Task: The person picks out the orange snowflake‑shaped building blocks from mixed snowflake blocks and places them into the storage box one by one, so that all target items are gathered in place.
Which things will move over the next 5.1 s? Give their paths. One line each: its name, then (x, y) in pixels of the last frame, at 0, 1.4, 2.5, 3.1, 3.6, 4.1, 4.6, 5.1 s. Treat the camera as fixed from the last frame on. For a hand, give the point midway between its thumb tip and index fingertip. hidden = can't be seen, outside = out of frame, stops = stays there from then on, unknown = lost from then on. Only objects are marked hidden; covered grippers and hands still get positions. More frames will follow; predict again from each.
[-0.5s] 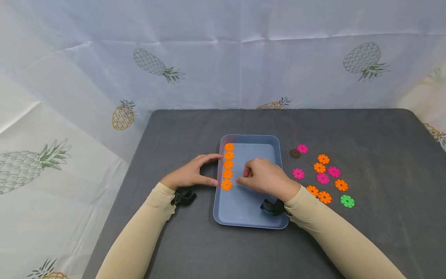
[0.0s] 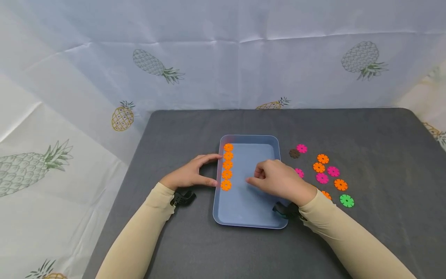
right hand: (254, 185) (286, 189) (306, 188) (309, 192) (312, 194) (313, 192) (313, 190) (309, 188)

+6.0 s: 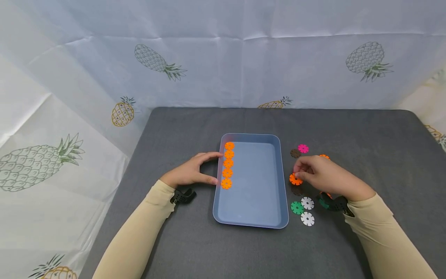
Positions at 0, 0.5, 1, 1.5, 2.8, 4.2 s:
orange snowflake block: (295, 179) (292, 175) (279, 172) (265, 174) (235, 183) (226, 196)
right hand: (298, 178) (294, 173) (281, 170) (267, 172) (235, 182) (228, 193)

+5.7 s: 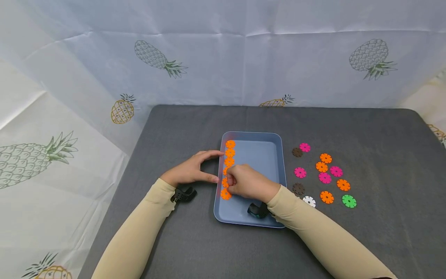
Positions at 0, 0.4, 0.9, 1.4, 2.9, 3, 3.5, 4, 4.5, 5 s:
right hand: (230, 190) (230, 190) (230, 191) (231, 187) (268, 186) (271, 187) (286, 192) (302, 192) (322, 198) (326, 203)

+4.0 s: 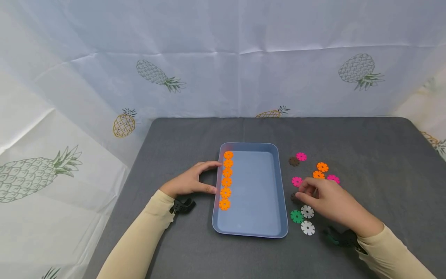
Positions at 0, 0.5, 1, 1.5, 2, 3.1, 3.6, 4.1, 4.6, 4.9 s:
orange snowflake block: (323, 205) (323, 205) (323, 205) (324, 206) (322, 207) (299, 194) (286, 189) (272, 188) (259, 191) (253, 192)
right hand: (299, 199) (319, 205) (324, 210) (326, 210) (324, 211) (302, 198) (288, 192) (274, 192) (262, 196) (255, 197)

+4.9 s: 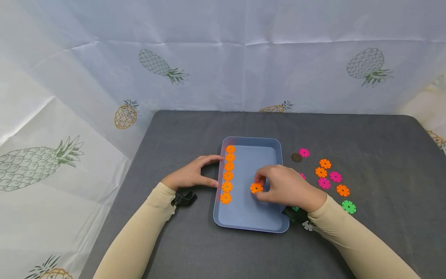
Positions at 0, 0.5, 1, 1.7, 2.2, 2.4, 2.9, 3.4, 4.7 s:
orange snowflake block: (256, 188) (244, 190) (233, 200) (228, 207) (228, 208) stops
right hand: (258, 193) (246, 194) (234, 201) (229, 211) (228, 213) (227, 214) (226, 216) (225, 215) (244, 195)

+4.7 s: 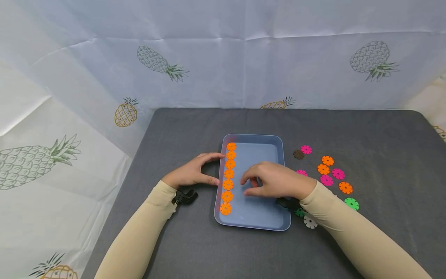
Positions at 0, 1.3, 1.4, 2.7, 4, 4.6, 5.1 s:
right hand: (244, 193) (280, 174) (282, 173) (330, 160) (336, 161) stops

